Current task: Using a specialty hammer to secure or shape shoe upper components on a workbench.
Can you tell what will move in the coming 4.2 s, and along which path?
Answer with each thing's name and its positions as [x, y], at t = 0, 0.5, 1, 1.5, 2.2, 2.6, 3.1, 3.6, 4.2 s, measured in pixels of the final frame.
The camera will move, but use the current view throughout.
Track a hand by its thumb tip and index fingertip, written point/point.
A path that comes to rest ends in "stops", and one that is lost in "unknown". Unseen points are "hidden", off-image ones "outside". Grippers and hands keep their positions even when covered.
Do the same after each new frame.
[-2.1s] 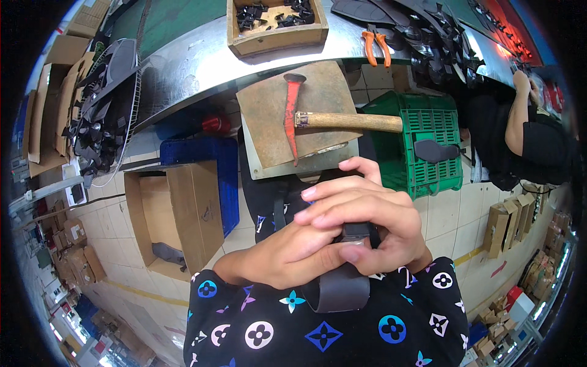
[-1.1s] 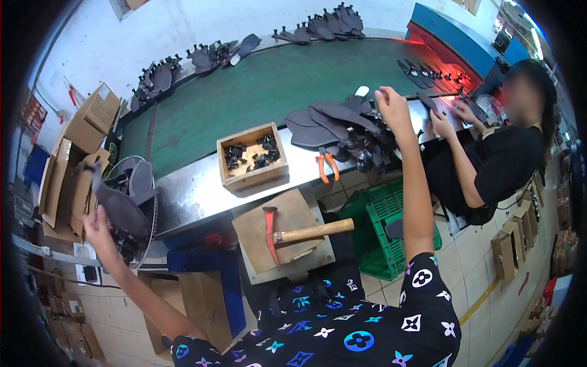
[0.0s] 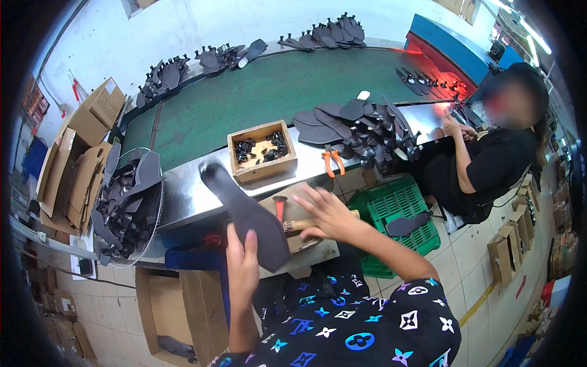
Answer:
red-headed hammer with wooden handle: [299, 226] [394, 242] [387, 206] [360, 175] [299, 172] [286, 186] [284, 196] [313, 201] [315, 211]
dark gray heeled shoe sole: [246, 217] [303, 238] [303, 238] [303, 238] [304, 238] [301, 243] stops
small black heel tip with pin: hidden hidden [269, 137] [311, 203] [289, 196] [290, 196] [290, 198] [290, 199] hidden
left hand: [253, 229]/[251, 216] [274, 210]/[264, 209] [268, 141]/[267, 138] [300, 211]/[304, 201] [293, 202]/[290, 190] [292, 204]/[288, 193] [291, 203]/[284, 199] [288, 205]/[290, 195] [297, 219]/[265, 176]
right hand: [300, 227]/[302, 191] [379, 251]/[379, 249] [364, 214]/[358, 211] [319, 208]/[313, 192] [296, 194]/[294, 186] [295, 201]/[295, 192] [298, 206]/[292, 193] [324, 225]/[321, 203] [324, 228]/[321, 206]

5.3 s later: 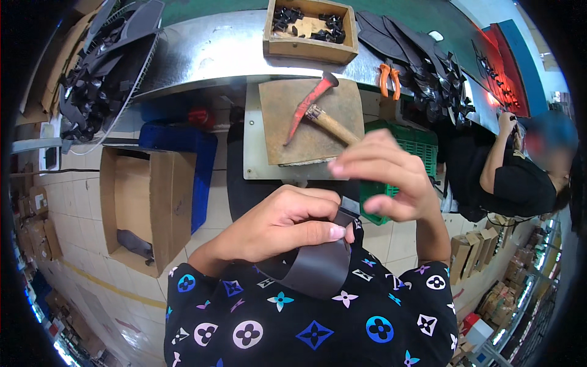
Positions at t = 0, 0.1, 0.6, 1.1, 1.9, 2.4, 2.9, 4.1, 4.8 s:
red-headed hammer with wooden handle: [326, 121] [326, 121] [326, 121] [326, 121] [329, 126] [419, 179] [427, 136] [334, 68] [319, 76]
dark gray heeled shoe sole: [321, 261] [324, 267] [324, 257] [134, 32] [126, 43] stops
dark gray heeled shoe sole: hidden hidden hidden [462, 82] [299, 110] [318, 140] [318, 140] [321, 156] [322, 162]
small black heel tip with pin: [349, 205] [354, 216] hidden hidden hidden hidden hidden hidden hidden
small black heel tip with pin: hidden hidden hidden hidden hidden hidden [344, 39] [320, 89] hidden
left hand: [339, 231]/[344, 237] [342, 235]/[350, 243] [335, 230]/[341, 213] [79, 77]/[61, 80] [247, 74]/[254, 75] [284, 43]/[287, 27] [336, 43]/[334, 41] [318, 103]/[314, 89] [319, 106]/[314, 90]
right hand: [358, 212]/[343, 170] [364, 241]/[341, 200] [339, 216]/[318, 204] [444, 83]/[458, 78] [335, 150]/[356, 130] [397, 178]/[391, 178] [408, 145]/[398, 136] [328, 91]/[326, 84] [333, 99]/[327, 85]

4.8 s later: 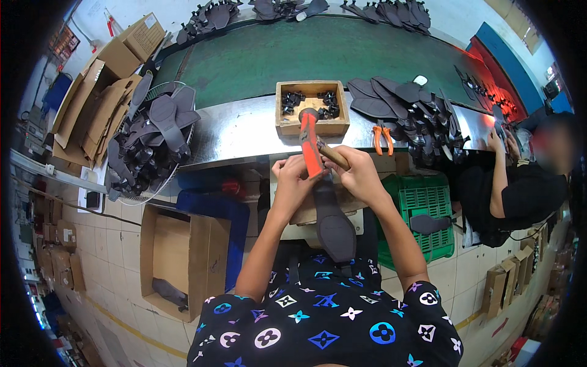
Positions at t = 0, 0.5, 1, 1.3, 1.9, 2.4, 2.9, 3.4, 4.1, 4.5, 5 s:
red-headed hammer with wooden handle: [322, 149] [309, 163] [363, 172] [365, 169] [350, 180] [397, 162] [336, 193] [336, 193] [336, 193] [331, 192] [419, 225]
dark gray heeled shoe sole: [332, 218] [330, 218] [332, 215] [332, 214] [333, 214] [332, 219] [341, 282] [322, 260] hidden hidden hidden
dark gray heeled shoe sole: hidden hidden hidden hidden hidden hidden hidden hidden [363, 78] [257, 179] [315, 206]
small black heel tip with pin: hidden hidden [321, 164] [321, 164] hidden hidden [344, 234] [318, 212] hidden hidden hidden
left hand: [325, 173]/[320, 160] [321, 174]/[315, 160] [324, 173]/[323, 162] [322, 174]/[323, 165] [325, 183]/[297, 136] [324, 186]/[325, 174] [342, 253]/[348, 260] [313, 227]/[325, 229] [227, 147]/[196, 122] [262, 157]/[234, 136] [303, 127]/[303, 116]
right hand: [334, 166]/[328, 155] [335, 173]/[326, 159] [363, 200]/[366, 177] [364, 203]/[366, 182] [363, 209]/[367, 189] [381, 192]/[382, 177] [353, 220]/[328, 217] [351, 211]/[328, 203] [365, 71]/[366, 74] [324, 201]/[336, 162] [398, 227]/[397, 233]

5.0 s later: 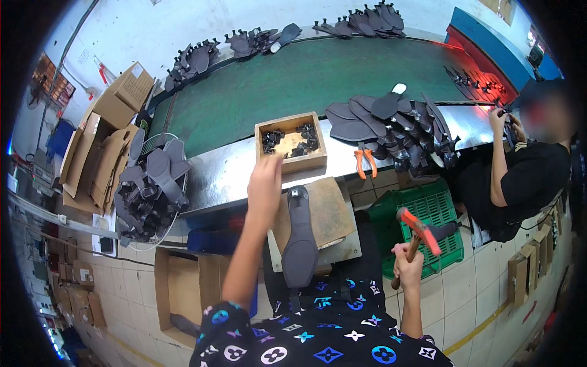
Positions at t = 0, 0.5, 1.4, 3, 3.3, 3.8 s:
red-headed hammer with wooden handle: [415, 239] [392, 210] [365, 189] [303, 191] [317, 183] [377, 220]
dark gray heeled shoe sole: [299, 239] [299, 239] [299, 239] [316, 248] stops
small black heel tip with pin: hidden [281, 128] [316, 218] hidden [303, 200] [301, 200]
left hand: [281, 167]/[280, 155] [276, 132]/[277, 127] [309, 222]/[309, 214] [303, 208]/[300, 196] [304, 207]/[302, 195] [306, 212]/[287, 178]
right hand: [393, 245]/[394, 251] [373, 221]/[373, 218] [323, 224]/[323, 215] [306, 204]/[305, 194] [317, 210]/[318, 195] [336, 244]/[338, 214]

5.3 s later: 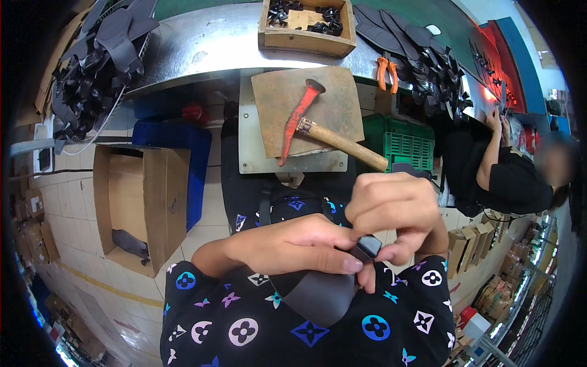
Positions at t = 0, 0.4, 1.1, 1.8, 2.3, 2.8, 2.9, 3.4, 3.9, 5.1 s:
red-headed hammer with wooden handle: [323, 134] [323, 134] [323, 134] [321, 131] [410, 186] [395, 138] [395, 132] [429, 112] [396, 85] [375, 102]
dark gray heeled shoe sole: [328, 286] [255, 167] [124, 35] stops
dark gray heeled shoe sole: hidden hidden [450, 64] [253, 76] [313, 123] [313, 123] [313, 123] [313, 123] [301, 124] [324, 151]
small black heel tip with pin: [369, 245] [206, 91] hidden hidden hidden hidden hidden hidden hidden hidden
small black heel tip with pin: hidden hidden hidden hidden hidden hidden hidden [395, 118] [360, 91] [320, 91]
left hand: [361, 264]/[364, 281] [216, 106]/[228, 104] [142, 60]/[127, 42] [237, 56]/[230, 32] [292, 44]/[292, 24] [283, 15]/[280, 16] [290, 14]/[287, 13] [370, 129]/[395, 123] [313, 73]/[304, 50] [316, 100]/[319, 86]
right hand: [379, 267]/[355, 229] [348, 129]/[349, 90] [461, 53]/[460, 56] [311, 143]/[340, 89] [401, 175]/[398, 171] [388, 133]/[382, 137] [387, 125]/[380, 127] [403, 124]/[390, 116] [370, 97]/[364, 88] [365, 121]/[367, 98]

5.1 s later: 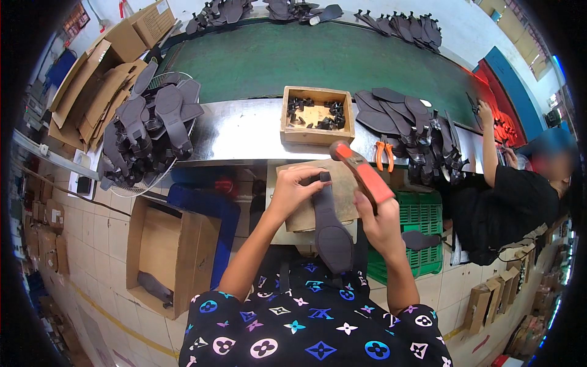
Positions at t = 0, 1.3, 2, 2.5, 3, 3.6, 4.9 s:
red-headed hammer with wooden handle: [365, 182] [341, 200] [342, 202] [342, 202] [342, 202] [358, 214] [413, 190]
dark gray heeled shoe sole: [330, 225] [330, 283] [326, 306] [318, 252] [166, 126] hidden hidden
dark gray heeled shoe sole: hidden hidden hidden hidden [429, 113] [302, 199] [335, 214]
small black heel tip with pin: [325, 176] [334, 237] [337, 265] [295, 204] hidden hidden hidden
left hand: [322, 184]/[324, 172] [333, 257]/[337, 256] [337, 282]/[348, 299] [300, 217]/[306, 218] [186, 137]/[160, 119] [302, 172]/[282, 149] [350, 201]/[350, 192]
right hand: [356, 198]/[357, 180] [336, 207]/[338, 186] [351, 250]/[323, 267] [362, 211]/[348, 199] [421, 104]/[420, 106] [357, 228]/[371, 211] [364, 210]/[365, 189]

